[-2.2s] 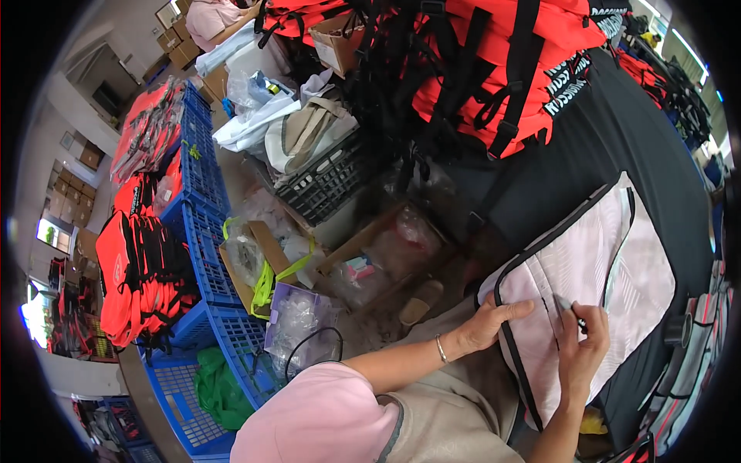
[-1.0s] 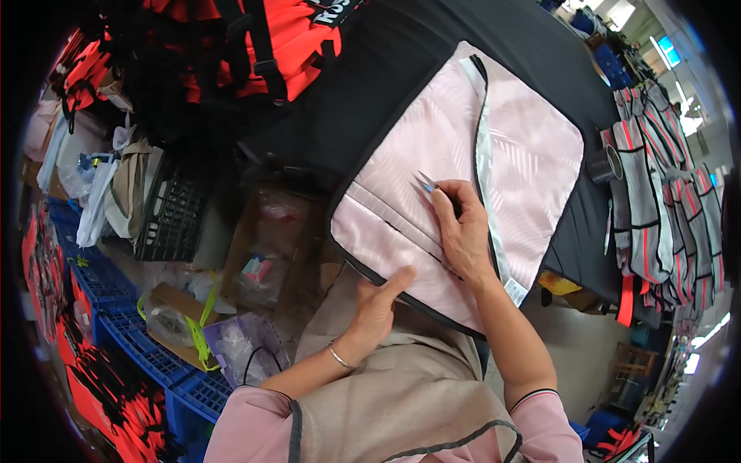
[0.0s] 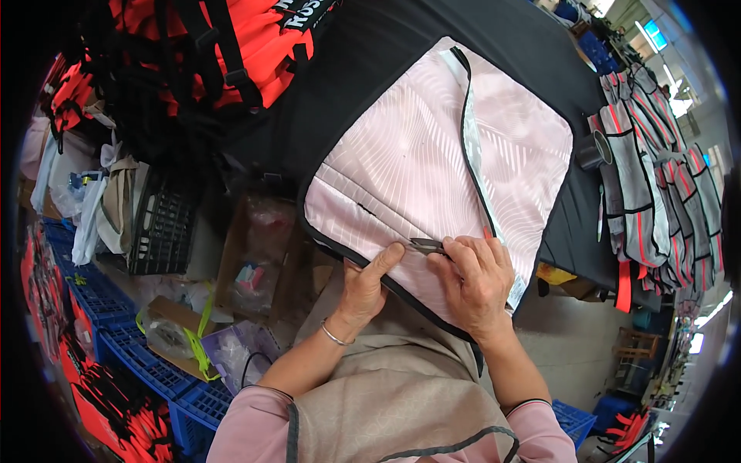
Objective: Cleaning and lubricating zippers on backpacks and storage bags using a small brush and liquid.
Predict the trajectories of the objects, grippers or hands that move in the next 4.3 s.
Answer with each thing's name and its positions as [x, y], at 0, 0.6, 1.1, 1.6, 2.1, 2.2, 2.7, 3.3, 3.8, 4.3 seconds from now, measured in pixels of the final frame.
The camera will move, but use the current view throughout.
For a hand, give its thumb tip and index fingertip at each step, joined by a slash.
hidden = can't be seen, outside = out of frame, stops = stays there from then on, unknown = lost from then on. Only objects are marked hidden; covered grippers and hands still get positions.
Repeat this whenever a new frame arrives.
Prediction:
thread snips with orange cord: [433, 247] [440, 246] [448, 211] [423, 212] [433, 208] [443, 210] [432, 220] [430, 217] [447, 198] [485, 216]
left hand: [399, 248]/[386, 221] [396, 247]/[384, 221] [418, 279]/[406, 262] [423, 273]/[402, 250] [431, 271]/[409, 246] [432, 271]/[414, 248] [438, 274]/[422, 247] [438, 272]/[425, 248] [437, 274]/[424, 252] [430, 265]/[420, 237]
right hand: [433, 259]/[448, 244] [437, 254]/[451, 245] [443, 212]/[447, 207] [400, 230]/[428, 204] [416, 215]/[426, 198] [427, 215]/[436, 199] [437, 229]/[446, 214] [434, 226]/[442, 209] [441, 213]/[446, 203] [482, 224]/[485, 214]

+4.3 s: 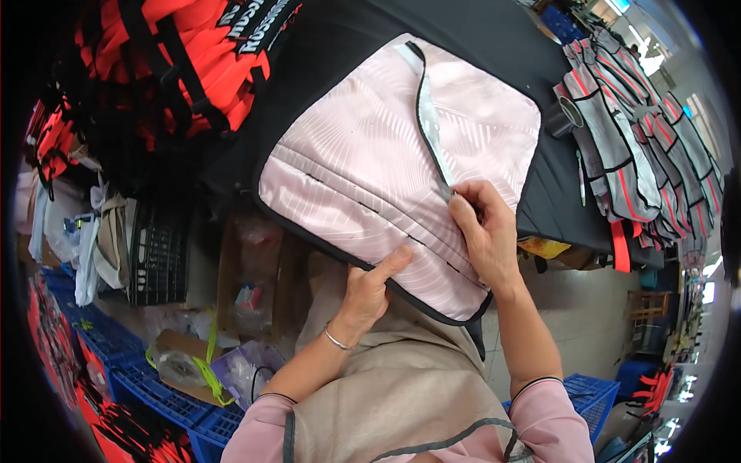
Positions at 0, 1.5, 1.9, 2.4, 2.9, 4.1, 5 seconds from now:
thread snips with orange cord: [452, 196] [444, 209] [482, 234] [457, 248] [458, 248] [481, 235] [443, 134]
left hand: [407, 253]/[396, 228] [417, 262]/[398, 241] [420, 258]/[407, 231] [427, 258]/[419, 232] [427, 258]/[418, 233] [291, 247]/[267, 228] [384, 271]/[395, 238]
right hand: [450, 203]/[452, 194] [421, 220]/[439, 199] [461, 238]/[470, 223] [456, 258]/[469, 241] [457, 259]/[470, 244] [459, 242]/[454, 246] [451, 142]/[449, 128]

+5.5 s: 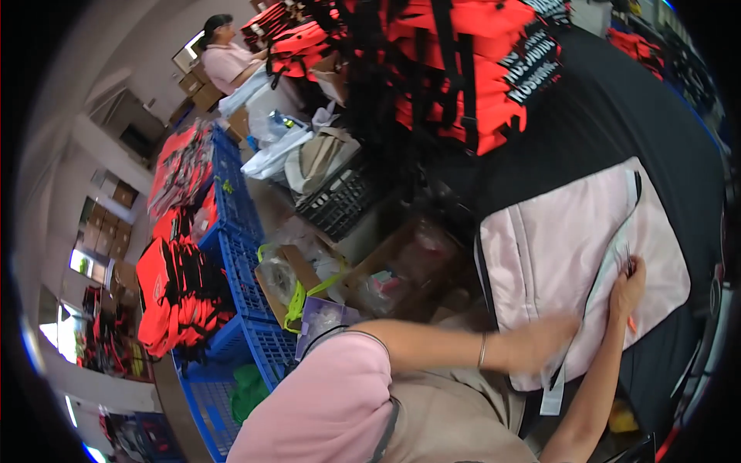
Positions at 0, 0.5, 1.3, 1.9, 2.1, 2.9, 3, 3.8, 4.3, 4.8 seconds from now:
pink patterned zippered bag: [579, 272] [570, 260] [587, 265] [587, 265] [587, 265] [587, 265] [587, 265] [587, 265] [575, 257] [571, 257]
thread snips with orange cord: [629, 266] [605, 264] [681, 315] stops
green and white toothbrush: [689, 362] [689, 362] [689, 354] hidden [720, 305] [715, 311] [707, 307] [672, 222] [614, 219] [596, 195]
left hand: [547, 352]/[566, 327] [563, 217]/[573, 193] [523, 209]/[539, 182] [514, 238]/[525, 204] [512, 239]/[524, 206] [517, 240]/[530, 208] [516, 240]/[529, 208] [609, 194]/[621, 186] [567, 175]/[563, 139] [553, 191]/[549, 183]
right hand: [625, 263]/[629, 251] [609, 270]/[611, 261] [678, 365]/[684, 362] unknown

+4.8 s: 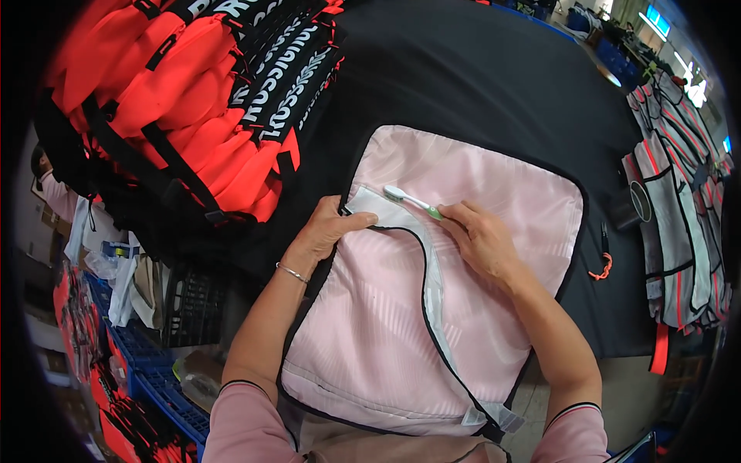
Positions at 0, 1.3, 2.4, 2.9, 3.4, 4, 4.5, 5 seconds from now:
pink patterned zippered bag: [431, 278] [443, 303] [434, 306] [437, 307] [432, 303] [413, 284] [594, 349] [431, 243]
green and white toothbrush: [426, 207] [471, 343] [500, 388] [518, 387] [532, 388] [592, 229] [647, 275] [642, 278]
left hand: [374, 219]/[370, 206] [359, 237]/[349, 215] [433, 381]/[450, 376] [427, 377]/[445, 371] [429, 374]/[445, 370] [405, 418]/[433, 404] [340, 340]/[386, 281] [317, 302]/[337, 288]
right hand: [445, 223]/[442, 213] [488, 381]/[485, 360] [522, 408]/[520, 391] [537, 403]/[533, 388] [547, 402]/[544, 390] [594, 244]/[598, 236] [637, 293]/[643, 286] [631, 293]/[635, 284]

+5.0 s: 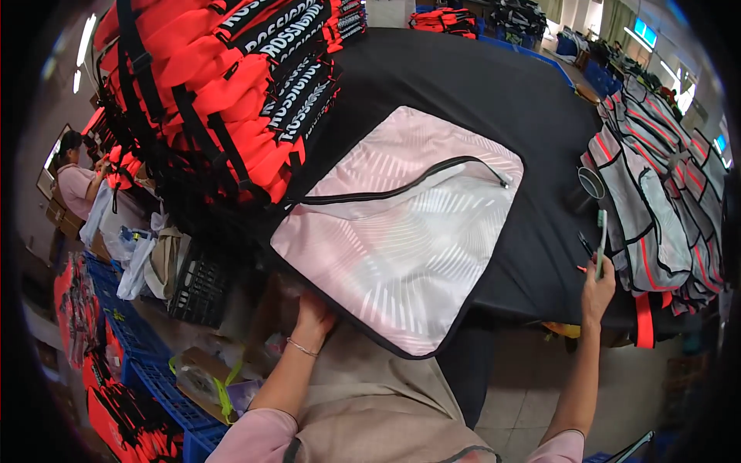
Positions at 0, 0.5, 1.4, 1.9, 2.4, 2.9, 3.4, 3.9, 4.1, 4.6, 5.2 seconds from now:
pink patterned zippered bag: [403, 226] [405, 250] [396, 251] [398, 255] [401, 258] [394, 263] [393, 274] [388, 275] [387, 275] [395, 273] [405, 273]
green and white toothbrush: [601, 245] [423, 165] [376, 170] [357, 227] [357, 232] [393, 252] [406, 264] [420, 265] [407, 269] [426, 272] [492, 299]
left hand: [310, 272]/[327, 265] [269, 261]/[272, 257] [329, 218]/[325, 215] [324, 232]/[306, 204] [327, 235]/[312, 204] [338, 275]/[346, 247] [340, 300]/[341, 288] [328, 298]/[329, 289] [325, 299]/[325, 289] [387, 306]/[390, 287] [373, 306]/[387, 290]
right hand: [592, 261]/[596, 253] [428, 185]/[427, 179] [384, 184]/[382, 181] [379, 251]/[364, 228] [383, 255]/[366, 229] [430, 259]/[399, 249] [442, 270]/[417, 261] [461, 272]/[426, 262] [454, 275]/[421, 264] [472, 284]/[441, 270] [529, 315]/[501, 299]

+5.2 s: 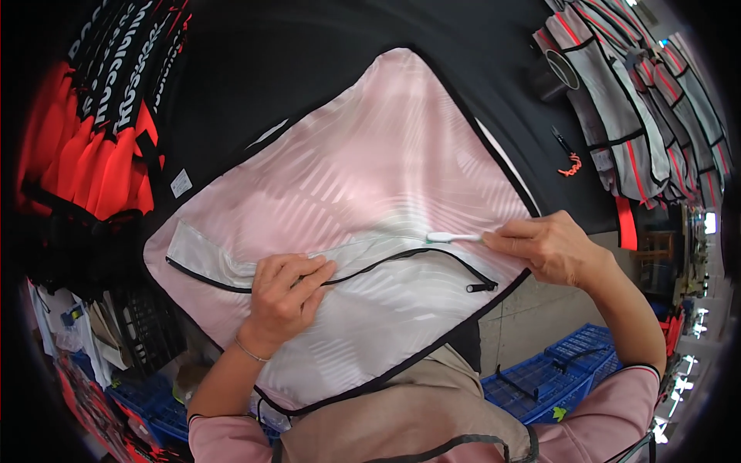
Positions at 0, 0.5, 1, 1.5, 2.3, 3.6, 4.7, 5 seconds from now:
pink patterned zippered bag: [347, 231] [360, 227] [368, 230] [389, 238] [368, 236] [366, 247] [359, 246] [355, 249]
green and white toothbrush: [472, 237] [443, 244] [475, 266] [482, 274] [466, 310] [475, 332] [485, 343] [510, 330]
left hand: [322, 289]/[333, 268] [403, 288]/[422, 279] [382, 279]/[394, 283] [453, 310]/[472, 275] [434, 319]/[435, 321] [426, 325]/[433, 331] [435, 330]/[437, 336] [430, 332]/[441, 337]
right hand: [523, 252]/[486, 237] [493, 263]/[461, 241] [505, 298]/[489, 271] [513, 301]/[494, 279] [486, 345]/[477, 314] [492, 364]/[488, 337] [501, 382]/[499, 356] [527, 365]/[525, 343]

